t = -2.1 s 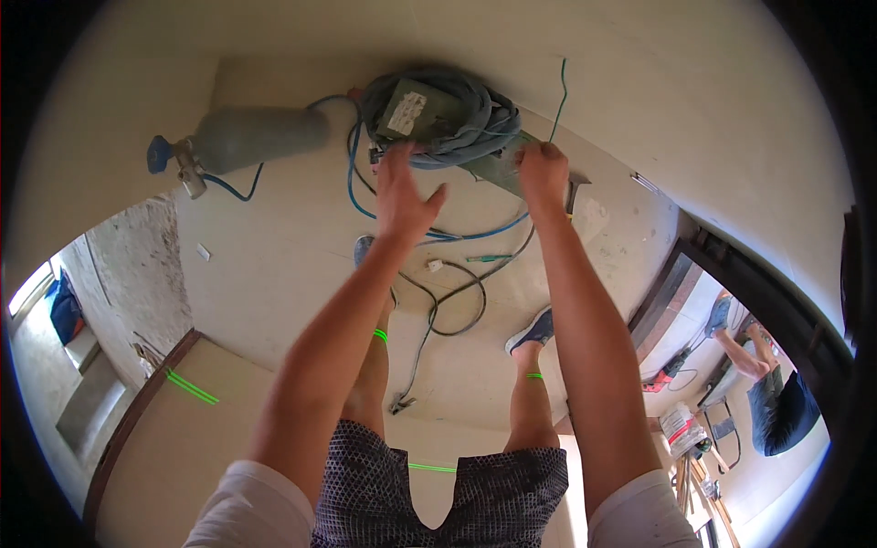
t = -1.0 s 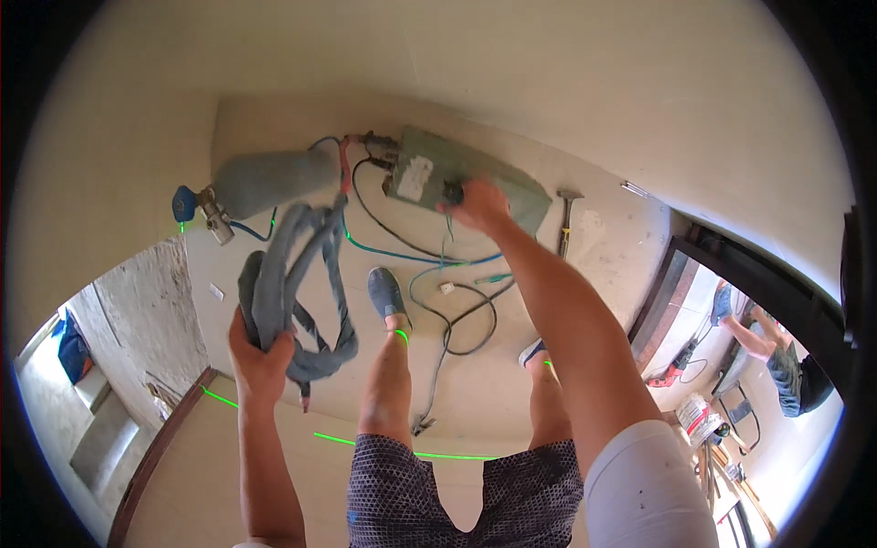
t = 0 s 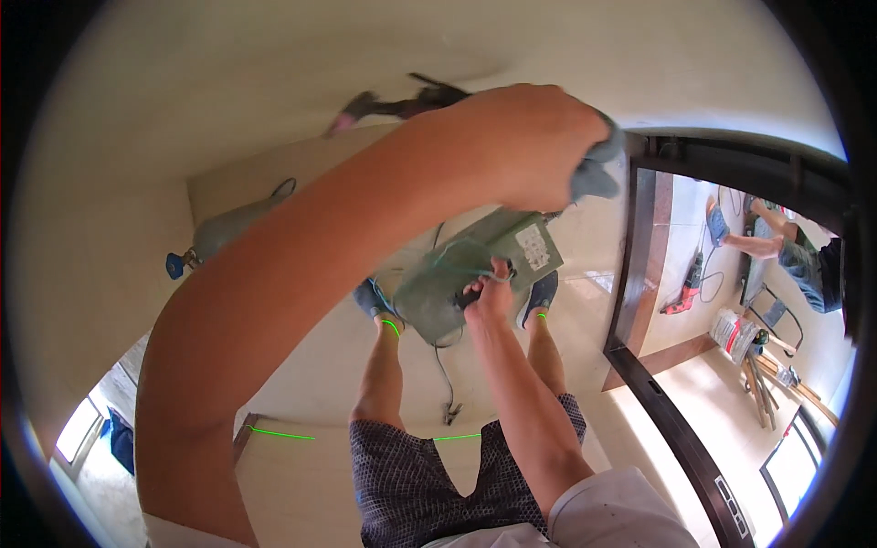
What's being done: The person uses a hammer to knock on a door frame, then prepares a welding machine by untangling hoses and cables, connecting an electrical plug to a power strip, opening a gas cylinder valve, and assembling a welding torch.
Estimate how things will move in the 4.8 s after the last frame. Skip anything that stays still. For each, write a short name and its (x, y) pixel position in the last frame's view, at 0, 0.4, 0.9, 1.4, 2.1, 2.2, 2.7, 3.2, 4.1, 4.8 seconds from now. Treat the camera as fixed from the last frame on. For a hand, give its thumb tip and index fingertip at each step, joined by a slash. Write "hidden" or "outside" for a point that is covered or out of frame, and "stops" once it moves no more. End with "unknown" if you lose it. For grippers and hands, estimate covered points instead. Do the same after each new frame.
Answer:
green welding machine: (473, 274) (489, 225) (475, 221) (439, 250) (439, 251) (458, 246) (428, 269) (438, 298) (447, 368) (452, 341)
coiled grey-blue welding torch hose: (592, 162) (641, 201) (526, 168) (464, 223) (449, 236) (468, 230) (436, 255) (441, 293) (462, 362) (480, 320)
metal ground clamp with black cable: (451, 414) (451, 414) (451, 414) (451, 414) (451, 414) (451, 414) (440, 368) (439, 185) (341, 504) hidden
left hand: (541, 177)/(557, 152) (600, 194)/(623, 178) (511, 201)/(535, 179) (490, 292)/(494, 255) (476, 293)/(457, 246) (475, 292)/(459, 248) (463, 312)/(455, 281) (471, 378)/(457, 336) (508, 435)/(500, 387) (512, 398)/(522, 346)
right hand: (495, 258)/(491, 274) (477, 199)/(463, 199) (437, 168)/(422, 165) (456, 264)/(444, 265) (495, 308)/(497, 315) (518, 243)/(519, 241) (467, 190)/(466, 192) (380, 174)/(404, 191) (346, 538)/(431, 521) unknown

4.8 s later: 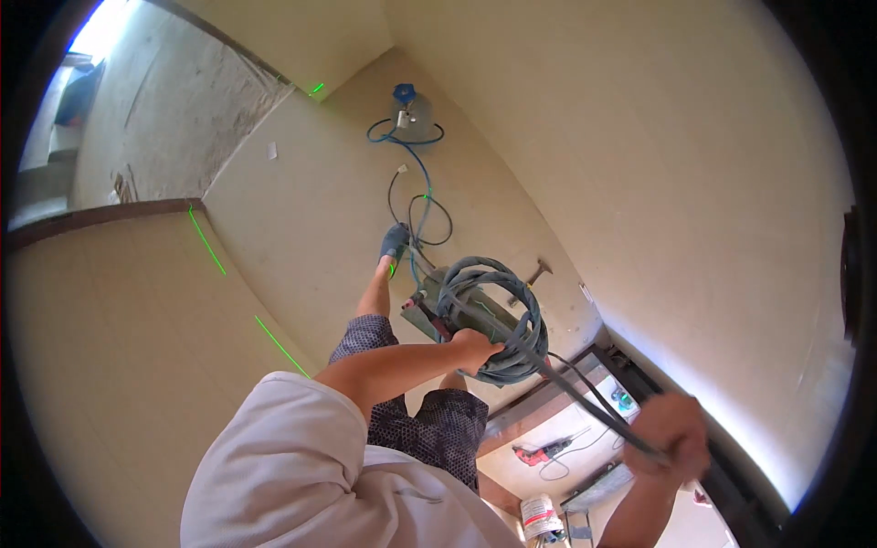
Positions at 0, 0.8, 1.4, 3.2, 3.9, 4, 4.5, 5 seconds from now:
green welding machine: (463, 312) (485, 251) (493, 224) stops
coiled grey-blue welding torch hose: (491, 318) (504, 251) (515, 224) stops
metal ground clamp with black cable: (589, 404) (451, 193) (455, 163) (423, 281) (555, 439) (571, 462) (586, 485) (421, 503)
left hand: (472, 369)/(502, 348) (495, 288)/(516, 268) (516, 256)/(530, 238) (408, 264)/(417, 262) (459, 362)/(463, 354) (454, 345)/(454, 336) (511, 411)/(502, 399) (510, 430)/(510, 424)
right hand: (639, 434)/(633, 432) (574, 400)/(582, 357) (586, 304)/(593, 329) (449, 302)/(474, 273) (551, 434)/(550, 416) (567, 457)/(565, 441) (572, 476)/(569, 464) (434, 502)/(430, 496)

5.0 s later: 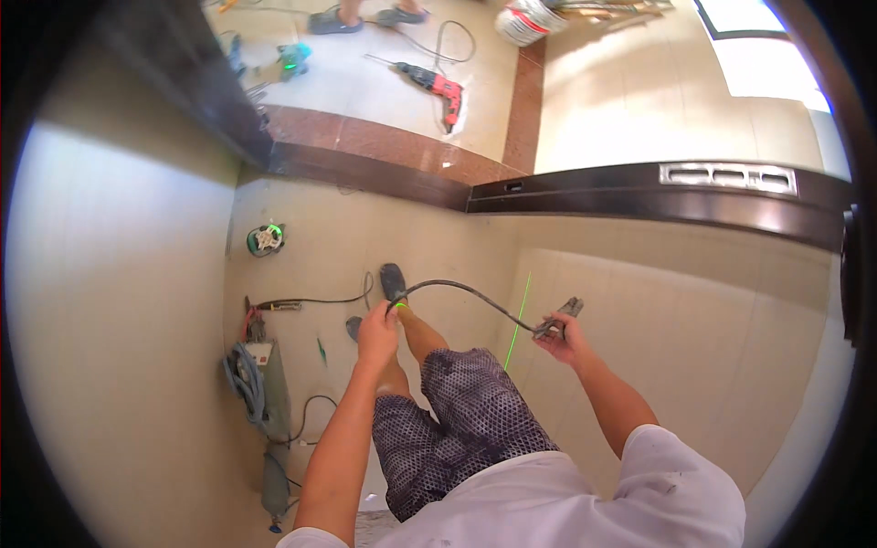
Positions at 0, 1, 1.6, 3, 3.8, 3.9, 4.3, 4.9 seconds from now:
metal ground clamp with black cable: (560, 319) (526, 238) (499, 201) (509, 196) hidden hidden hidden hidden
left hand: (392, 310)/(387, 306) (495, 359)/(493, 355) (495, 325)/(493, 324) (495, 334)/(492, 334) (450, 386)/(444, 382) (444, 396)/(435, 391) (429, 407)/(445, 383) (363, 443)/(357, 439)
right hand: (552, 310)/(545, 316) (519, 251)/(516, 261) (494, 211)/(491, 214) (511, 188)/(505, 195) (503, 347)/(503, 335) (506, 349)/(503, 338) (461, 406)/(447, 386) (323, 431)/(325, 427)

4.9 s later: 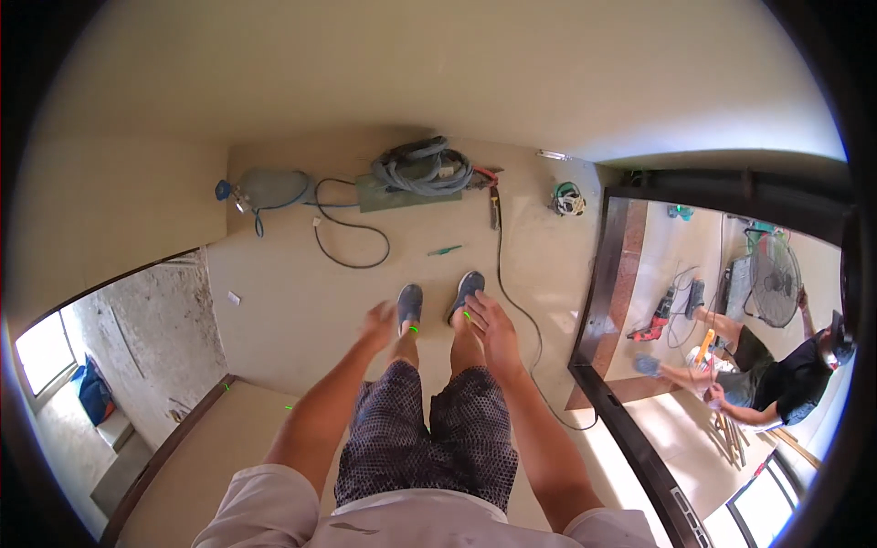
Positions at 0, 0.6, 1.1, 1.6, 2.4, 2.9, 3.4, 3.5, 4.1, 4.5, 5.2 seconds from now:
green welding machine: (410, 186) (410, 186) (394, 194) (360, 184) (350, 170) stops
coiled grey-blue welding torch hose: (422, 167) (422, 167) (401, 165) (451, 181) (446, 245) (432, 231) (413, 222) stops
white power plug with black cord: (317, 221) (317, 221) (317, 221) (317, 221) (317, 221) (309, 225) (393, 246) (436, 265) (490, 370) (497, 381) (504, 359)
left hand: (381, 321)/(377, 311) (367, 216)/(377, 221) (378, 180)/(388, 176) (334, 177)/(344, 178) (337, 236)/(335, 244) (316, 251)/(314, 254) (368, 280)/(370, 284) (415, 306)/(412, 306) (354, 305)/(341, 304) (369, 332)/(363, 334) (425, 360)/(419, 350)
right hand: (481, 302)/(462, 296) (408, 231)/(414, 182) (411, 184)/(408, 161) (475, 213)/(482, 203) (474, 261)/(471, 255) (440, 251)/(439, 252) (417, 251)/(406, 258) (449, 272)/(431, 275) (509, 362)/(498, 362) (511, 374)/(503, 375) (510, 358)/(500, 357)

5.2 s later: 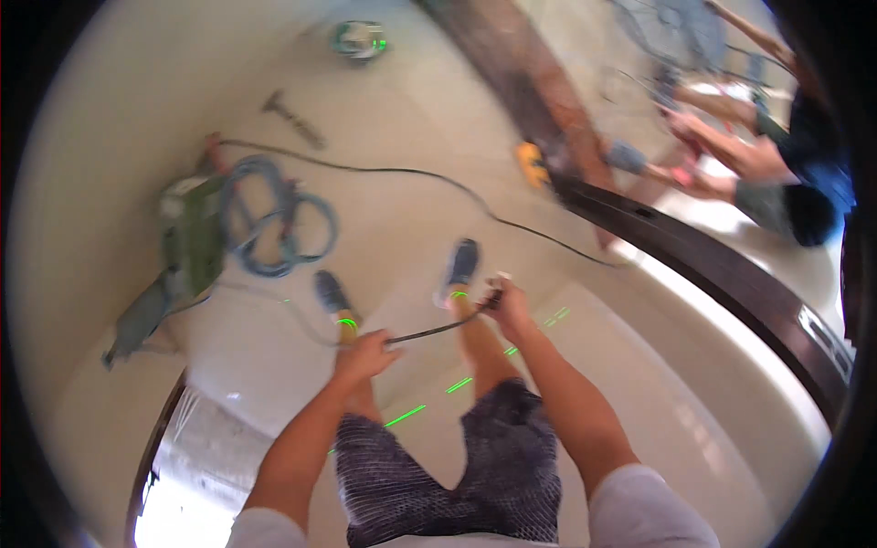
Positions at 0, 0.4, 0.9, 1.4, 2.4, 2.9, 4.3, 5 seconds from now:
green welding machine: (195, 236) (195, 236) (195, 236) (195, 236) (195, 236) (196, 212) (204, 180) (206, 175)
white power plug with black cord: (500, 281) (454, 232) (459, 183) (454, 174) (479, 173) (497, 162) (490, 158) (488, 163)
orange power strip: (532, 163) (532, 163) (524, 161) (481, 141) (472, 145) (472, 145) (487, 142) (483, 151)
left hand: (401, 353)/(390, 342) (459, 256)/(452, 255) (461, 200)/(459, 200) (453, 176)/(449, 177) (166, 213)/(148, 218) (172, 197)/(165, 209) (173, 164)/(163, 173) (184, 160)/(177, 172)
right hand: (504, 276)/(490, 283) (482, 230)/(479, 240) (527, 179)/(542, 172) (476, 159)/(498, 157) (495, 164)/(492, 173) (512, 148)/(514, 160) (488, 147)/(503, 151) (488, 156)/(501, 160)

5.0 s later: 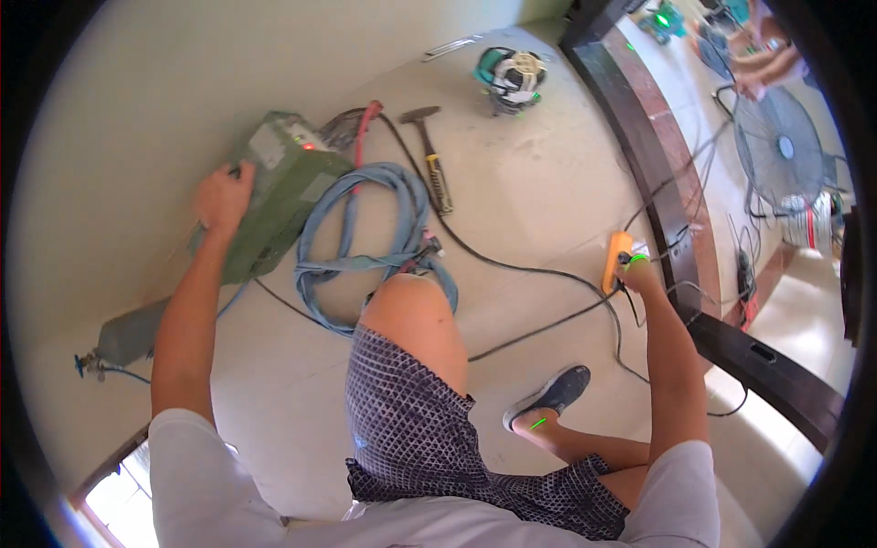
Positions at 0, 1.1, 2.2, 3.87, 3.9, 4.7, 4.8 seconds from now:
green welding machine: (271, 195) (277, 182) (298, 159) stops
white power plug with black cord: (625, 278) (638, 264) hidden hidden hidden hidden hidden
blue gas cylinder valve knob: (79, 364) (79, 364) (79, 364) (88, 328) stops
left hand: (247, 162)/(234, 176) (257, 152)/(244, 159) (340, 178)/(310, 155) (106, 289)/(102, 280) (107, 293)/(103, 283) (112, 286)/(111, 290) (111, 289)/(111, 293)
right hand: (616, 267)/(627, 275) (607, 266)/(629, 246) (517, 226)/(516, 202) (145, 306)/(125, 283) stops

